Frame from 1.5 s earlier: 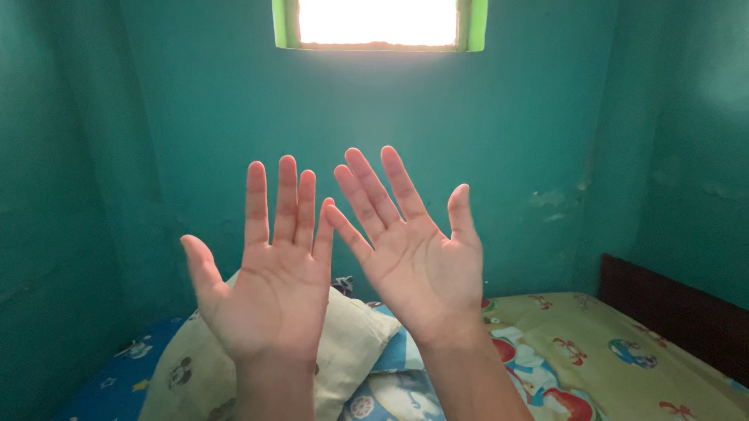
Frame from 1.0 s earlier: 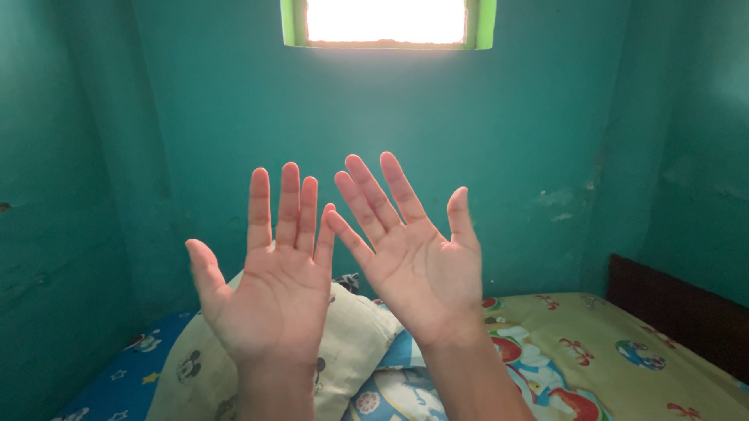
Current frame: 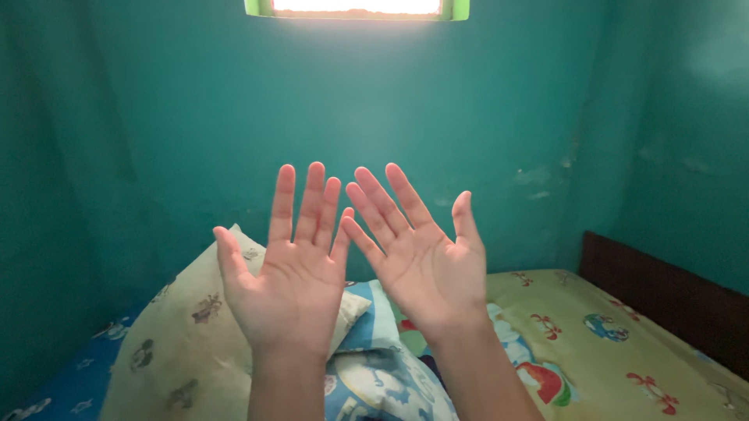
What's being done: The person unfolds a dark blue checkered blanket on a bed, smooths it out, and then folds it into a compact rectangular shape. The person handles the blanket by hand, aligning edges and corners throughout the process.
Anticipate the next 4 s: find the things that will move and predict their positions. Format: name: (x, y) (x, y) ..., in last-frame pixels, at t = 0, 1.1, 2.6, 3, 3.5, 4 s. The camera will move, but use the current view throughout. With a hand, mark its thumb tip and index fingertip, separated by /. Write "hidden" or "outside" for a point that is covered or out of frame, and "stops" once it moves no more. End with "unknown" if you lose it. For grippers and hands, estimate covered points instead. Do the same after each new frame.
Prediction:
dark blue checkered blanket: (432, 370) (432, 370) (432, 370) outside outside outside
left hand: (214, 223)/(289, 169) (445, 276)/(481, 255) outside outside outside outside
right hand: (468, 189)/(388, 164) (591, 265)/(526, 264) (530, 408)/outside outside outside outside

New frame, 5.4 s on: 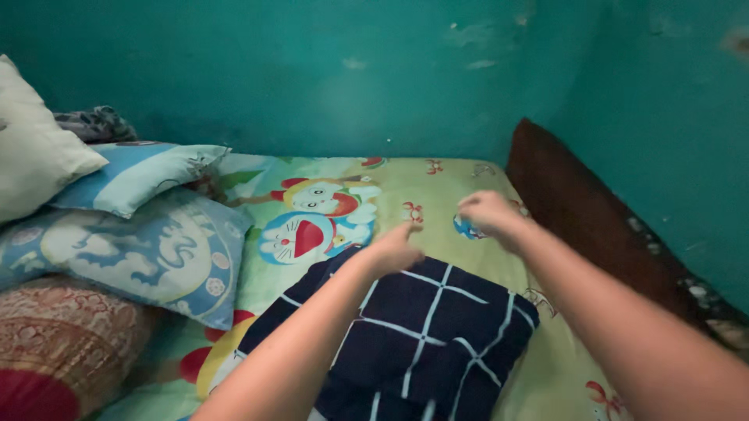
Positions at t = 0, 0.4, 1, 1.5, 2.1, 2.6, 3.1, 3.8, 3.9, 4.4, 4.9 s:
dark blue checkered blanket: (404, 339) (405, 344) (411, 350) (414, 353) (422, 358) (435, 290) (440, 286) (431, 277) (432, 266) (423, 260) (428, 269)
left hand: (417, 257)/(420, 228) (404, 333)/(406, 291) (388, 420)/(419, 354) outside/(423, 362) (378, 305)/(377, 277) (395, 201)/(401, 185) (380, 239)/(369, 186) (383, 137)/(382, 141) (364, 122)/(364, 130) (345, 127)/(347, 132) (414, 118)/(418, 121)
right hand: (464, 216)/(460, 208) (415, 320)/(417, 301) outside/(444, 359) (470, 395)/(458, 380) (460, 349)/(483, 288) (540, 230)/(534, 202) (566, 200)/(551, 191) (483, 234)/(515, 201) (526, 229)/(532, 220) (498, 179)/(497, 184) (434, 169)/(439, 146)

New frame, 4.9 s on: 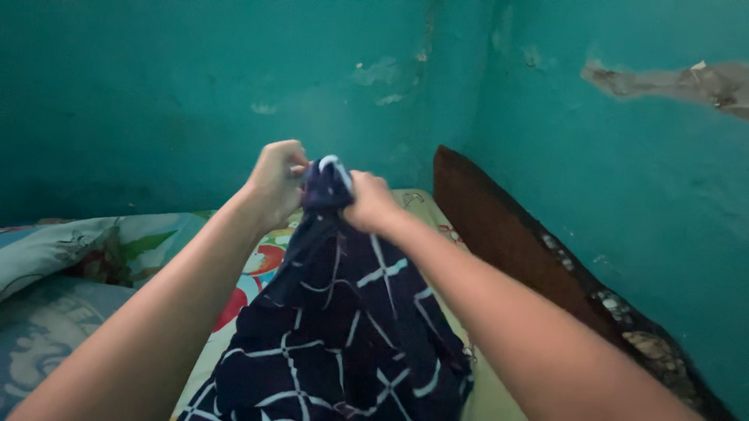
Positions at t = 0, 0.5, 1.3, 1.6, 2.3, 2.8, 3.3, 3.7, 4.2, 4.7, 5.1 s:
dark blue checkered blanket: (339, 322) (351, 291) (350, 312) (357, 313) (263, 292) (326, 317) (320, 323) (318, 341) (338, 347) (353, 331) (366, 344)
left hand: (311, 160)/(320, 161) (332, 248)/(326, 242) (323, 247)/(323, 207) (268, 296)/(270, 295) (280, 141)/(282, 123) (261, 290)/(252, 275) (258, 249)/(259, 252) (258, 292)/(272, 279) (233, 354)/(255, 340) (266, 391)/(273, 338) (267, 413)/(290, 355)
right hand: (338, 211)/(342, 186) (344, 148)/(350, 151) (361, 182)/(354, 172) (399, 172)/(395, 160) (288, 188)/(305, 132) (346, 195)/(328, 193) (363, 269)/(362, 223) (304, 281)/(300, 264) (306, 283)/(305, 279) (332, 241)/(331, 241) (369, 275)/(360, 273)

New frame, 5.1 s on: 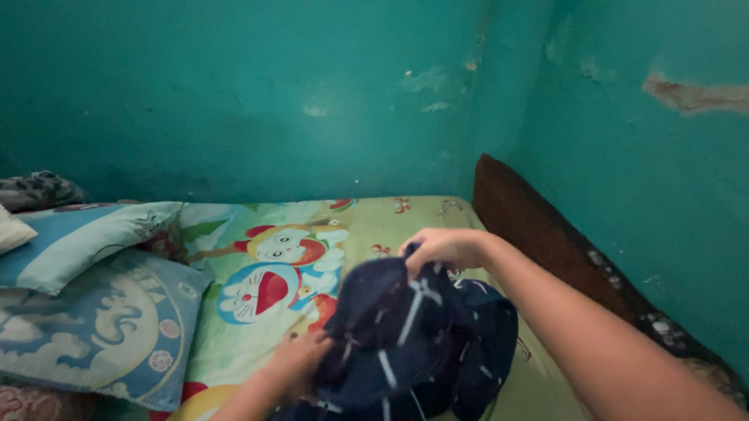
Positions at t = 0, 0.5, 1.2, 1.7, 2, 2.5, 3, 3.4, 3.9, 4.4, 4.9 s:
dark blue checkered blanket: (410, 345) (412, 348) (404, 351) (384, 342) (356, 323) (310, 275) (297, 240) (294, 255) (329, 256) (341, 219) (327, 215)
left hand: (310, 403)/(332, 350) (357, 403)/(340, 343) (340, 331)/(338, 305) (347, 255)/(338, 249) (325, 198)/(320, 182) (272, 74)/(254, 87) (237, 47)/(228, 61) (220, 102)/(200, 98) (256, 180)/(239, 181) (324, 167)/(320, 158) (313, 139)/(316, 138)
right hand: (418, 277)/(409, 275) (406, 275)/(418, 268) (394, 273)/(405, 268) (350, 228)/(352, 247) (361, 242)/(354, 219) (348, 246)/(359, 219) (385, 279)/(407, 248) (407, 262)/(410, 260) (418, 214)/(423, 229) (344, 151)/(351, 163) (351, 196)/(352, 189)

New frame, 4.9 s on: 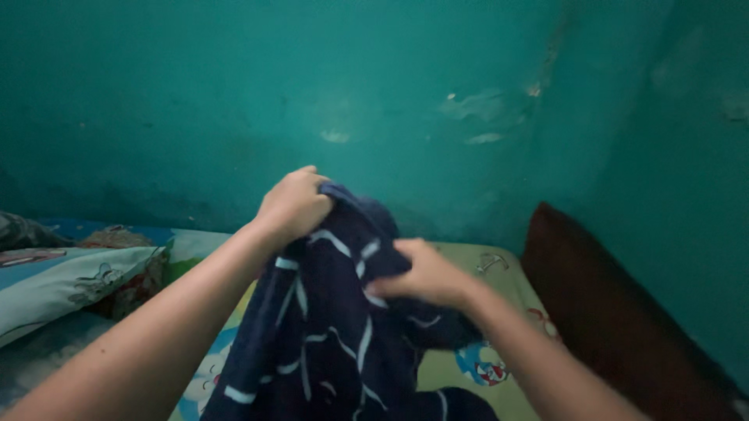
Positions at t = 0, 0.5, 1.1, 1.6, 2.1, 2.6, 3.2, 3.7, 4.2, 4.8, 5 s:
dark blue checkered blanket: (334, 322) (342, 302) (399, 279) (434, 219) (429, 239) (415, 273) (420, 343) stops
left hand: (325, 196)/(332, 191) (280, 170)/(278, 178) (330, 195)/(319, 192) (357, 111)/(357, 101) (361, 183)/(357, 163) (349, 260)/(318, 252) (379, 238)/(362, 212) (392, 232)/(364, 200) (392, 254)/(359, 213) (362, 254)/(333, 222) (363, 274)/(338, 243)
right hand: (374, 292)/(377, 273) (494, 308)/(485, 312) (509, 216)/(514, 210) (515, 175)/(545, 138) (492, 214)/(508, 186) (477, 263)/(505, 254) (413, 255)/(414, 222) (428, 263)/(438, 217) (425, 286)/(440, 234) (389, 272)/(395, 232) (384, 275)/(387, 239)

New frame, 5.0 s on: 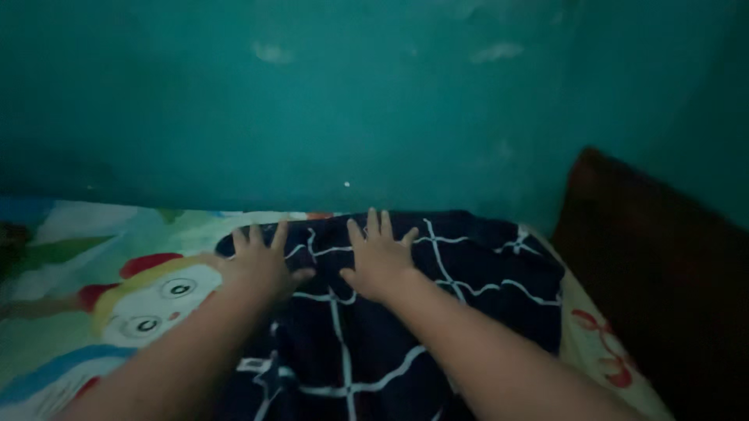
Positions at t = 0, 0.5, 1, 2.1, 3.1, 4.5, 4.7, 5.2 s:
dark blue checkered blanket: (386, 316) (408, 280) (387, 270) (372, 230) (373, 237) (339, 227) (330, 222) (345, 244)
left hand: (314, 272)/(280, 223) (327, 257)/(286, 251) (323, 274)/(264, 248) (317, 232)/(317, 209) (314, 226)/(298, 226) (243, 214)/(230, 214) (243, 202)/(227, 194) (303, 216)/(290, 215)
right hand: (345, 275)/(354, 221) (346, 278)/(359, 253) (342, 279)/(358, 252) (354, 239)/(357, 226) (381, 242)/(409, 211) (372, 209)/(371, 204) (368, 206)/(364, 201) (373, 232)/(368, 233)

